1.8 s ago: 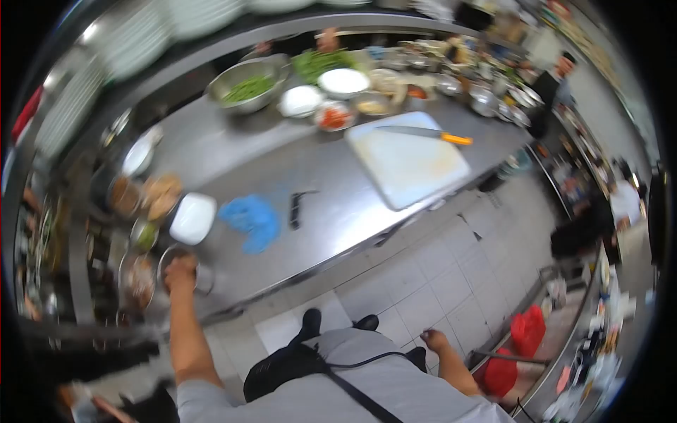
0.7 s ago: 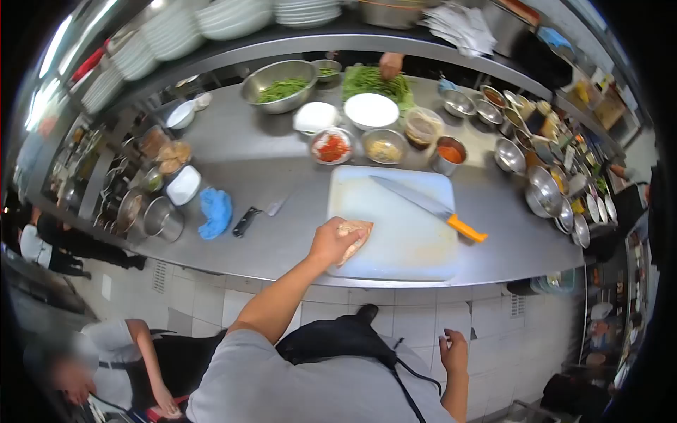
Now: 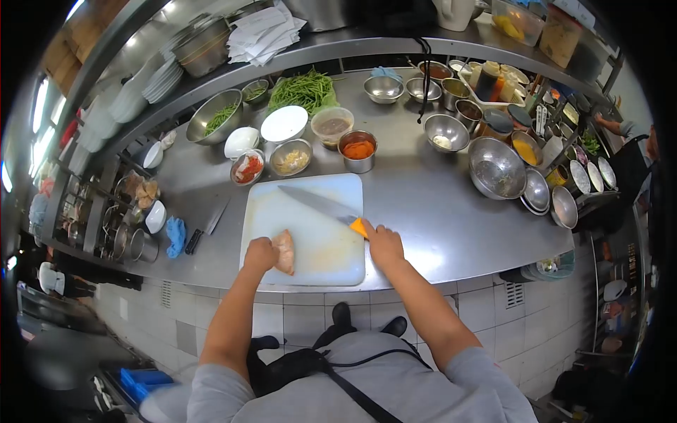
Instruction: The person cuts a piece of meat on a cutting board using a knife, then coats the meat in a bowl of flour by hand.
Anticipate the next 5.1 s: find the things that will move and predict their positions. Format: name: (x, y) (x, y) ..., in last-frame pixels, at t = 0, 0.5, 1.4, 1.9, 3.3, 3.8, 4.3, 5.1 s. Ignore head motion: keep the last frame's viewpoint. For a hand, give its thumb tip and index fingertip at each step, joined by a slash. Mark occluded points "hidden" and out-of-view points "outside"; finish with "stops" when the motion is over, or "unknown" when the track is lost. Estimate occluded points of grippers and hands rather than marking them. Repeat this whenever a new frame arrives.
plastic bag of raw meat: (284, 252) (379, 229) stops
large knife with orange handle: (332, 210) (416, 260) (368, 248) (350, 261) (314, 240) stops
metal pot of flour: hidden hidden hidden hidden hidden outside (427, 117) (437, 221)
left hand: (274, 247)/(270, 247) (363, 229)/(363, 231) (353, 236)/(352, 231) (315, 197)/(313, 196) unknown
right hand: (373, 241)/(370, 222) (419, 298)/(428, 296) (359, 283)/(373, 263) (368, 307)/(364, 283) unknown

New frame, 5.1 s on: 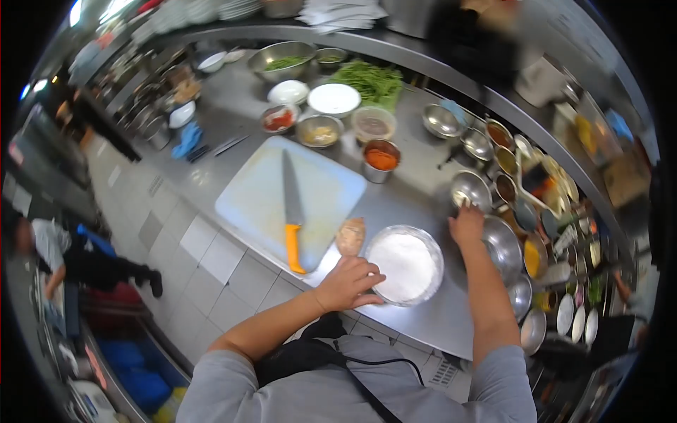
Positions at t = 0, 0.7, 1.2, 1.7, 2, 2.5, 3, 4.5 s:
plastic bag of raw meat: (350, 237) (350, 237) (350, 237) (350, 237) (358, 229) (343, 267) (341, 274) (344, 268)
small steel bowl: (470, 192) (472, 289) (484, 303) (468, 308) stops
left hand: (374, 294)/(378, 276) (336, 272)/(337, 257) (392, 315)/(398, 301) (344, 299)/(339, 272) (366, 253)/(362, 235) (343, 282)/(347, 273) (343, 277)/(333, 272) (418, 280)/(420, 275)
right hand: (455, 216)/(465, 200) (475, 314)/(476, 310) (475, 335)/(474, 328) (452, 348)/(472, 333) (438, 358)/(469, 343) (432, 357)/(467, 340) (436, 349)/(470, 331) (444, 359)/(474, 340)

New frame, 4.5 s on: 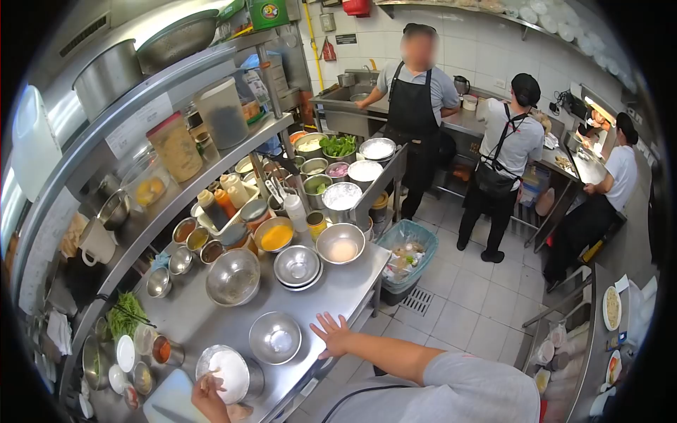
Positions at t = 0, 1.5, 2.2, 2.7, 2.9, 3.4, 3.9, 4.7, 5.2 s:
small piece of meat: hidden (231, 395) (218, 381) (226, 381) (224, 380) (229, 377) (226, 377) hidden hidden
left hand: (210, 378)/(208, 375) (215, 393)/(215, 390) (218, 386)/(212, 382) (217, 385)/(217, 384) (214, 386)/(212, 383) (223, 375)/(214, 380) (226, 379)/(223, 383) (222, 383)/(223, 381) (236, 381)/(235, 380)
right hand: (321, 355)/(312, 322) (232, 390)/(211, 384) (218, 377)/(215, 375) (220, 375)/(215, 375) (218, 370)/(210, 369) (212, 358)/(197, 352) (210, 360)/(195, 354) (210, 358)/(196, 352) (210, 353)/(196, 346)

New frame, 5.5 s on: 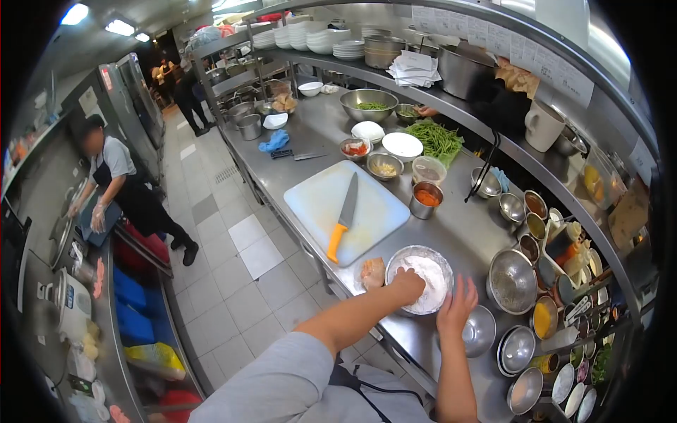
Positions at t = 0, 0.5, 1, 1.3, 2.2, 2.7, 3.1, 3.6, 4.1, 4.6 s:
small steel bowl: (473, 331) (473, 331) (457, 323) stops
small piece of meat: (424, 288) (418, 291) (420, 283) (437, 278) (455, 329) stops
piece of meat: hidden hidden hidden hidden hidden hidden (376, 247) (439, 256) (433, 272) (434, 269)
left hand: (412, 292)/(414, 287) (426, 268)/(428, 264) (419, 283)/(421, 275) (435, 281)/(437, 271) (373, 277)/(377, 269) (379, 271)/(379, 260) (380, 239)/(376, 230) (442, 257)/(444, 247) (431, 258)/(434, 261) (429, 265)/(436, 253)
right hand: (452, 292)/(462, 275) (460, 363)/(474, 354) (451, 350)/(457, 342) (450, 349)/(478, 338) (441, 348)/(476, 335) (445, 350)/(476, 336) (452, 352)/(480, 341) (451, 273)/(452, 262) (439, 277)/(440, 263) (449, 265)/(442, 263)

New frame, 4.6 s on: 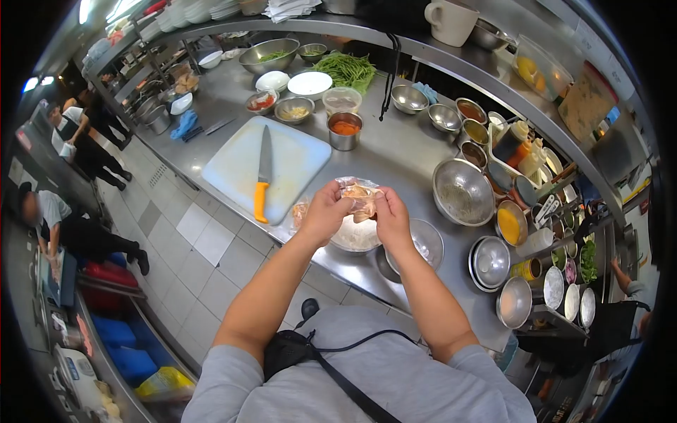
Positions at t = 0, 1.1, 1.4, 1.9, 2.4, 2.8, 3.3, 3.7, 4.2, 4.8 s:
piece of meat: (360, 199) (346, 230) (348, 225) (353, 233) (359, 222) (358, 223) (361, 233) (354, 226) (353, 223) (353, 220)
left hand: (351, 197)/(357, 181) (348, 229)/(341, 209) (349, 230)/(342, 210) (352, 227)/(342, 211) (351, 221)/(344, 210) (353, 224)/(350, 208) (352, 230)/(354, 212) (348, 220)/(349, 204) (353, 241)/(349, 237) (343, 188)/(348, 185)
right hand: (376, 190)/(367, 190) (351, 229)/(348, 221) (350, 229)/(350, 223) (360, 220)/(356, 218) (367, 215)/(363, 194) (377, 205)/(369, 188) (372, 205)/(366, 195) (371, 205)/(365, 190) (373, 205)/(368, 184) (422, 218)/(434, 199)

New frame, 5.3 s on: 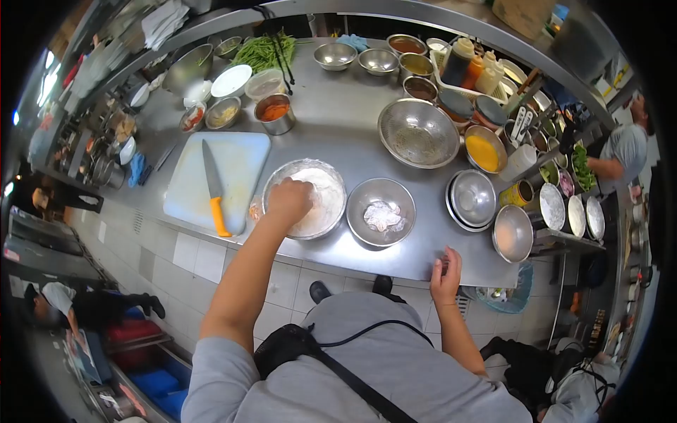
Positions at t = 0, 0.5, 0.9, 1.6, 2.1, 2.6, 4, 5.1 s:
plastic bag of raw meat: (256, 210) (256, 210) (256, 210) (265, 220) (270, 226) (266, 223) stops
piece of meat: (311, 199) (300, 194) (376, 198) (378, 219) (378, 219) (378, 219) (378, 219) hidden
piece of meat: hidden hidden hidden hidden hidden hidden (263, 208) (302, 219)
left hand: (304, 199)/(307, 195) (292, 188)/(301, 183) (367, 197)/(368, 187) (262, 220)/(259, 216) (257, 228)/(255, 223) (249, 228)/(243, 221) (242, 189)/(241, 175) (280, 196)/(279, 192)
right hand: (439, 259)/(447, 244) (432, 241)/(439, 227) (427, 242)/(434, 226) (424, 244)/(432, 228) (295, 228)/(291, 212) (288, 224)/(289, 214) (281, 221)/(274, 195) (290, 208)/(286, 199)

